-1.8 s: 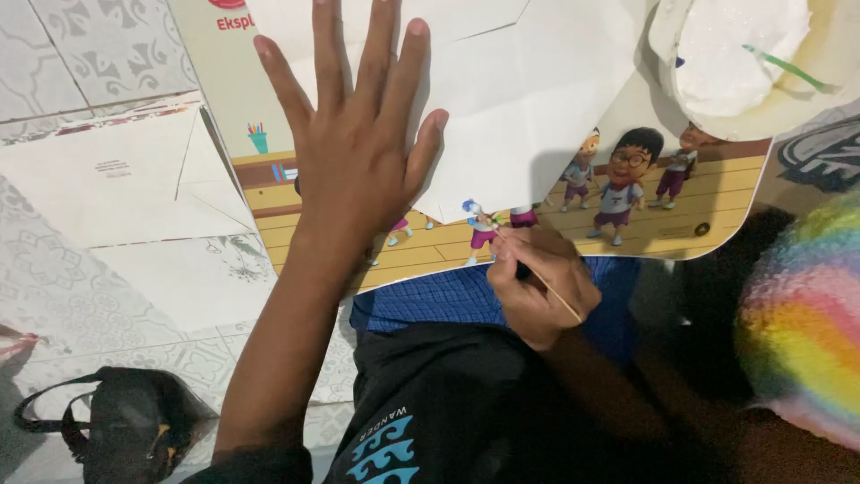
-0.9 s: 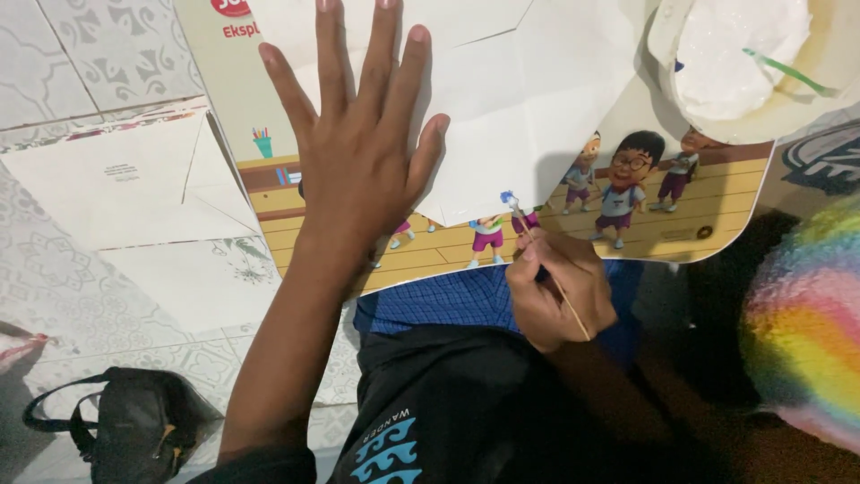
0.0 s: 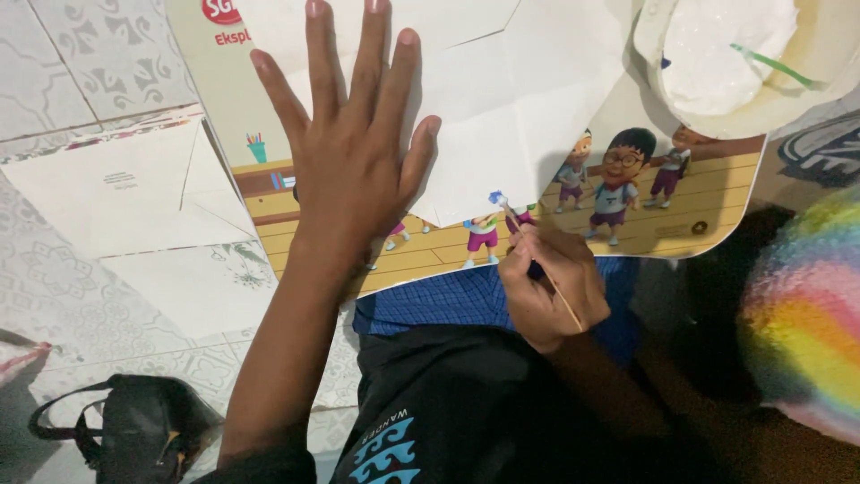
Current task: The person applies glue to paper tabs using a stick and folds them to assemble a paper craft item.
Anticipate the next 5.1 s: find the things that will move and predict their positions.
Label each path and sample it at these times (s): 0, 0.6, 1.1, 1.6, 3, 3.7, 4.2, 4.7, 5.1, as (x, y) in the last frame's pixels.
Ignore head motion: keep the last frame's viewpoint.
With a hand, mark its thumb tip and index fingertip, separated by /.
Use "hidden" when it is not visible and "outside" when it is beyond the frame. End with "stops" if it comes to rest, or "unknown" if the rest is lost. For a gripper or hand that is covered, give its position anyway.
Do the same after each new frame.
right hand: (521, 232)/(530, 240) (508, 250)/(512, 247) (509, 249)/(514, 249) (520, 240)/(531, 244) (537, 229)/(548, 233) (524, 233)/(531, 236) (515, 237)/(524, 238) (509, 245)/(520, 246) (499, 240)/(509, 239)

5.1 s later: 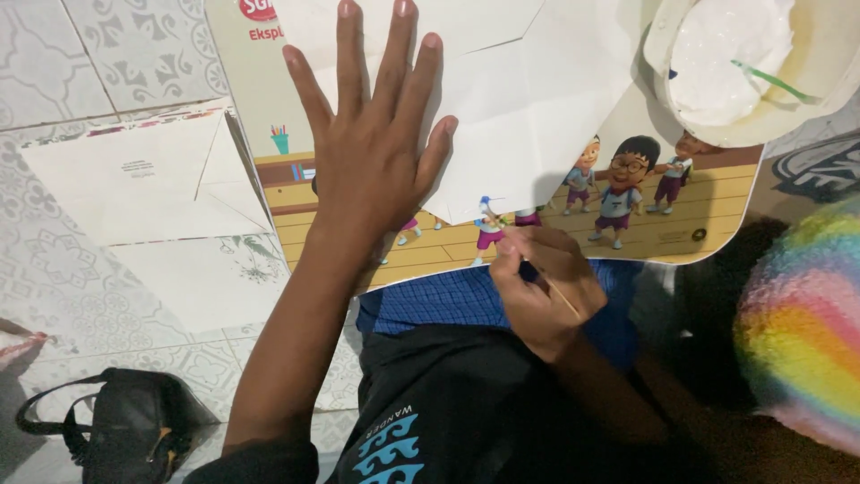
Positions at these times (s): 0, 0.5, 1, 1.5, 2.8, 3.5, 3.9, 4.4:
thin wooden glue stick with blue tip: (532, 258) (544, 259) (533, 249) (523, 252) (516, 257) stops
right hand: (508, 237)/(518, 235) (515, 233)/(534, 238) (504, 231)/(523, 222) (497, 232)/(513, 227) (488, 240)/(507, 234) (494, 242)/(506, 241) (492, 242)/(499, 238) (489, 240)/(507, 237)

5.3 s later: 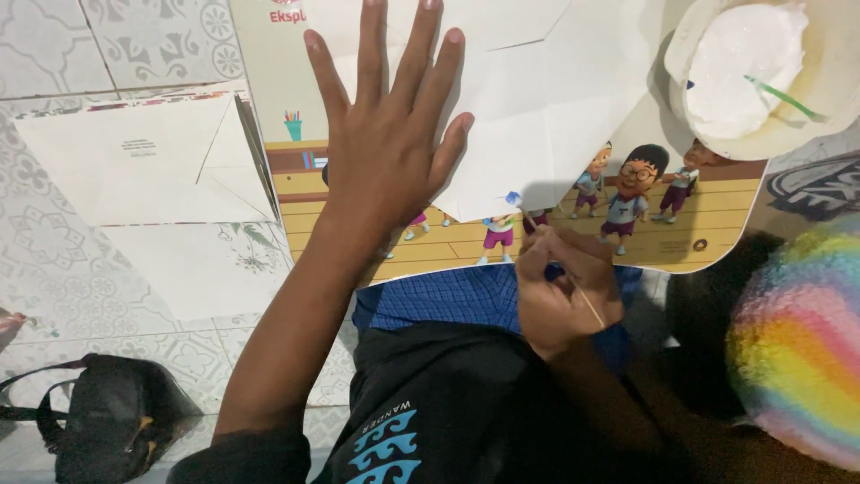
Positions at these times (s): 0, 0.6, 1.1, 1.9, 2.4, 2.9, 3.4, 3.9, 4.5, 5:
thin wooden glue stick with blue tip: (559, 262) (539, 259) (524, 255) (549, 258) (556, 257) (562, 253) (555, 254) (571, 259) (538, 258) (526, 259)
right hand: (545, 235)/(556, 235) (517, 236)/(528, 234) (499, 237)/(509, 229) (520, 235)/(538, 233) (535, 230)/(550, 226) (541, 226)/(557, 228) (537, 232)/(550, 225) (563, 228)/(571, 233) (522, 235)/(529, 237) (509, 240)/(518, 236)

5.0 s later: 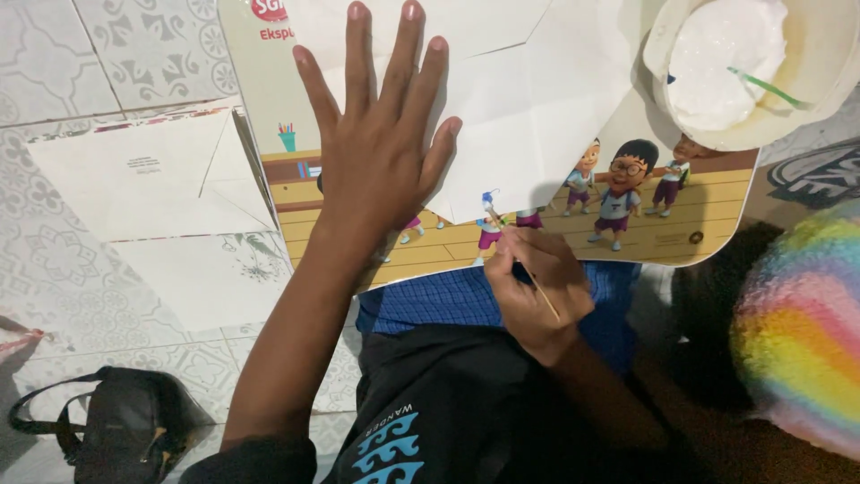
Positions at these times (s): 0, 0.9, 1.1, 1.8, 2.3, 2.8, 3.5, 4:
thin wooden glue stick with blue tip: (523, 258) outside (856, 122) (810, 130) (845, 160) (747, 195) (641, 210) (646, 213)
right hand: (505, 239)/(513, 235) outside (827, 92)/(856, 89) (772, 100)/(788, 94) (823, 125)/(857, 124) (750, 187)/(767, 187) (605, 202)/(622, 197) (599, 199)/(623, 194)

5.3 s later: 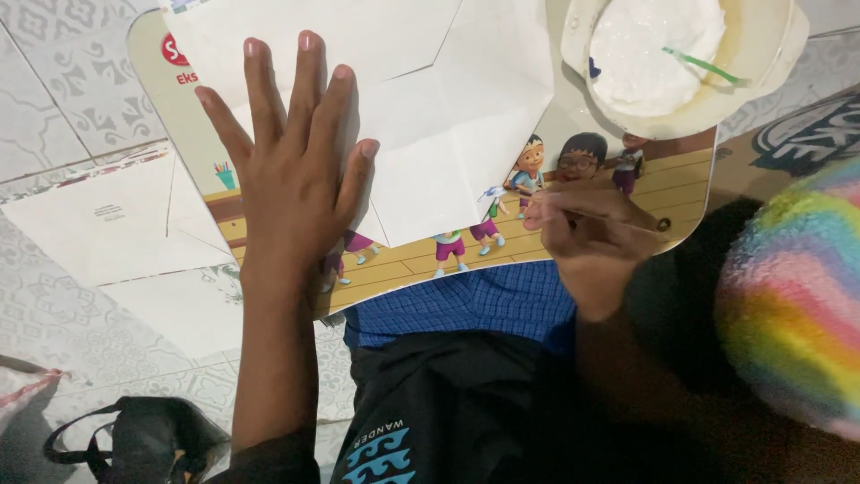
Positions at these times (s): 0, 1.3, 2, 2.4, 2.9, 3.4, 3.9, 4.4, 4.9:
thin wooden glue stick with blue tip: (582, 212) (574, 219) (569, 221) (565, 223) (571, 208) (547, 231) (545, 230) (546, 230) (572, 206)
right hand: (533, 211)/(552, 201) (531, 229)/(538, 234) (533, 224)/(542, 198) (532, 216)/(544, 197) (531, 198)/(548, 180) (514, 213)/(516, 206) (510, 211)/(514, 204) (513, 210)/(517, 201) (534, 198)/(550, 179)

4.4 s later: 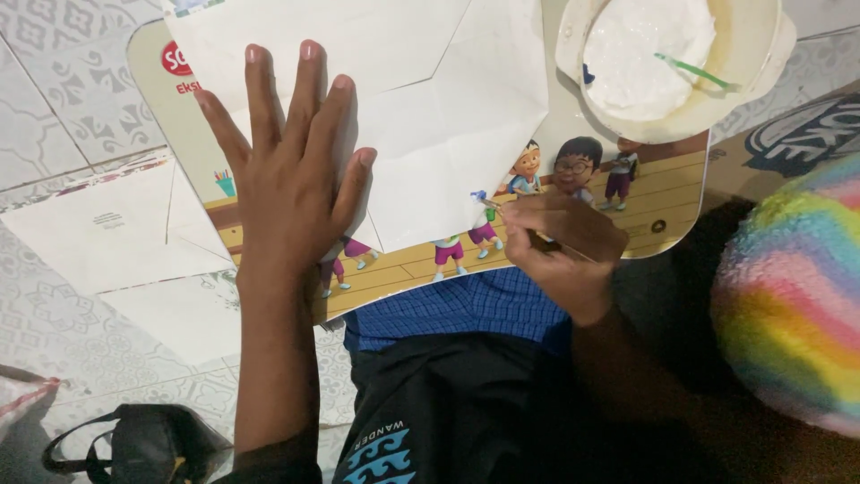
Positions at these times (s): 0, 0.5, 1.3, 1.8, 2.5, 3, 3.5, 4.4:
thin wooden glue stick with blue tip: (544, 234) (570, 210) (568, 209) (575, 201) (566, 201) (578, 187) (593, 175) (584, 184)
right hand: (511, 214)/(515, 206) (532, 203)/(547, 184) (529, 197)/(537, 180) (529, 188)/(546, 191) (528, 190)/(534, 195) (540, 174)/(541, 173) (554, 161)/(567, 158) (545, 173)/(552, 164)

